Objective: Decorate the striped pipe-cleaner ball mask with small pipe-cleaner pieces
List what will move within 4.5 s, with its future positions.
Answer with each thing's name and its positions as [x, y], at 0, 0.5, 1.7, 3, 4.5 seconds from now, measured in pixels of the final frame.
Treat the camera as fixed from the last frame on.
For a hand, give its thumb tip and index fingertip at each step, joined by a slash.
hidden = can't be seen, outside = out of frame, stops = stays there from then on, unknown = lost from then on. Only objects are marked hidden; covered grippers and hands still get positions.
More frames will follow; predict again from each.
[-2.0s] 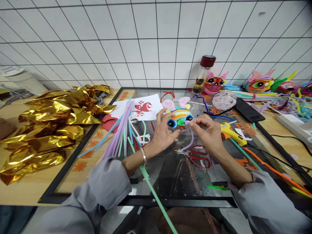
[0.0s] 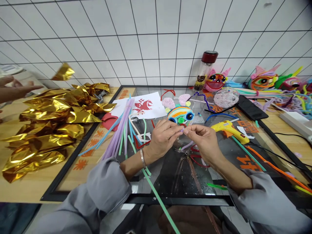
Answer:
left hand: [182, 133]/[183, 130] [182, 134]/[185, 133] [184, 133]/[182, 141] [184, 131]/[185, 139] [181, 129]/[182, 137]

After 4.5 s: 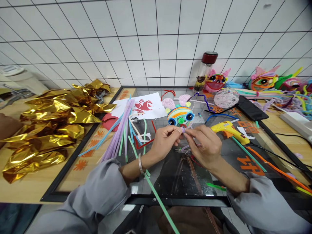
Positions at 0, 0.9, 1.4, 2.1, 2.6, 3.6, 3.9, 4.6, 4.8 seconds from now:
small lilac pipe-cleaner coil: [183, 130] [190, 120] [187, 120] [186, 122] hidden hidden hidden hidden hidden
left hand: [182, 129]/[182, 137] [175, 105]/[176, 112] [179, 111]/[181, 111] [182, 115]/[183, 112] [185, 119]/[183, 112] [183, 119]/[182, 112] [183, 118]/[182, 111] [178, 111]/[182, 111] [178, 112]/[183, 112]
right hand: [188, 134]/[184, 133] [190, 121]/[191, 126] [186, 120]/[188, 125] [187, 121]/[188, 126] [187, 121]/[189, 127] [185, 121]/[194, 113] [185, 122]/[194, 113] [186, 122]/[193, 113] [187, 123]/[194, 114]

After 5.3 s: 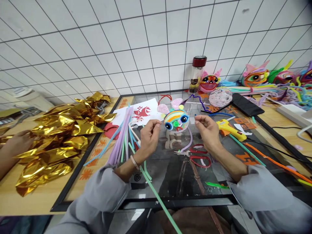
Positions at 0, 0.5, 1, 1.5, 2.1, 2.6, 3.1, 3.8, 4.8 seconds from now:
short lilac pipe cleaner: [191, 142] [191, 142] [186, 148] [185, 144] [182, 144] [188, 137] [186, 139] [188, 136] [189, 138]
left hand: [159, 124]/[161, 124] [161, 128]/[161, 124] [164, 130]/[164, 128] [168, 133]/[170, 134] [184, 152]/[184, 140] [184, 154]/[183, 155] [179, 140]/[180, 146] [182, 143]/[178, 148] [179, 144]/[180, 148]
right hand: [195, 122]/[196, 119] [198, 124]/[196, 125] [189, 146]/[187, 148] [189, 140]/[190, 145] [187, 140]/[186, 144] [193, 134]/[193, 139] [190, 138]/[191, 142] [187, 140]/[185, 142] [188, 141]/[185, 142]

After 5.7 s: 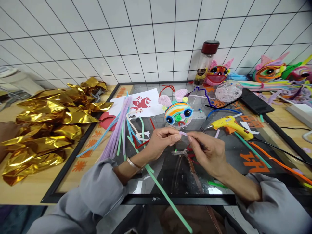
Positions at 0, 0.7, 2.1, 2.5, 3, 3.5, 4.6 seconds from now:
short lilac pipe cleaner: [200, 136] [215, 137] [216, 136] [220, 138] [212, 127] [216, 126] [216, 136]
left hand: [182, 137]/[181, 138] [182, 137]/[183, 138] [182, 142]/[181, 146] [185, 137]/[183, 140] [179, 135]/[179, 136] [180, 137]/[181, 141] [180, 137]/[179, 145]
right hand: [191, 139]/[185, 138] [189, 142]/[184, 142] [186, 142]/[184, 144] [186, 142]/[184, 142] [181, 135]/[182, 139] [186, 137]/[181, 136] [182, 139]/[184, 145]

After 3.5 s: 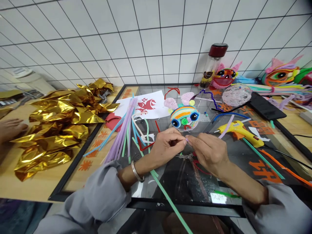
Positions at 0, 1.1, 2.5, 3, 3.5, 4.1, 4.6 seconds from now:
short lilac pipe cleaner: [225, 132] [225, 142] [224, 147] [230, 145] [220, 136] [222, 151] [230, 145]
left hand: [186, 142]/[187, 146] [186, 142]/[184, 149] [189, 142]/[184, 147] [189, 145]/[188, 152] [190, 147]/[185, 151] [188, 141]/[184, 146] [189, 142]/[183, 148]
right hand: [193, 142]/[187, 140] [189, 144]/[190, 150] [191, 147]/[190, 151] [189, 148]/[192, 149] [192, 149]/[188, 148] [189, 150]/[189, 158] [188, 145]/[191, 148]

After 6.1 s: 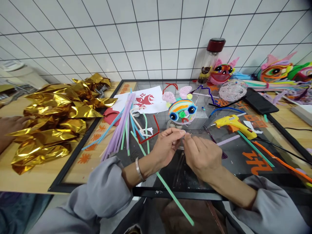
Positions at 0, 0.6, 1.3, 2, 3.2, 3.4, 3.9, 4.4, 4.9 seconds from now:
short lilac pipe cleaner: [224, 142] [219, 132] [186, 133] [190, 127] [191, 130] [194, 133] [192, 130] [227, 132] [227, 136]
left hand: [187, 133]/[181, 137] [182, 129]/[177, 135] [187, 132]/[185, 135] [189, 125]/[186, 129] [187, 124]/[183, 129] [188, 126]/[183, 131] [190, 128]/[188, 133] [189, 127]/[185, 135] [187, 129]/[183, 134]
right hand: [188, 139]/[185, 139] [182, 131]/[184, 138] [189, 133]/[184, 133] [189, 127]/[189, 128] [187, 130]/[185, 126] [189, 131]/[186, 130] [193, 131]/[188, 128] [191, 132]/[189, 135] [189, 132]/[187, 135]

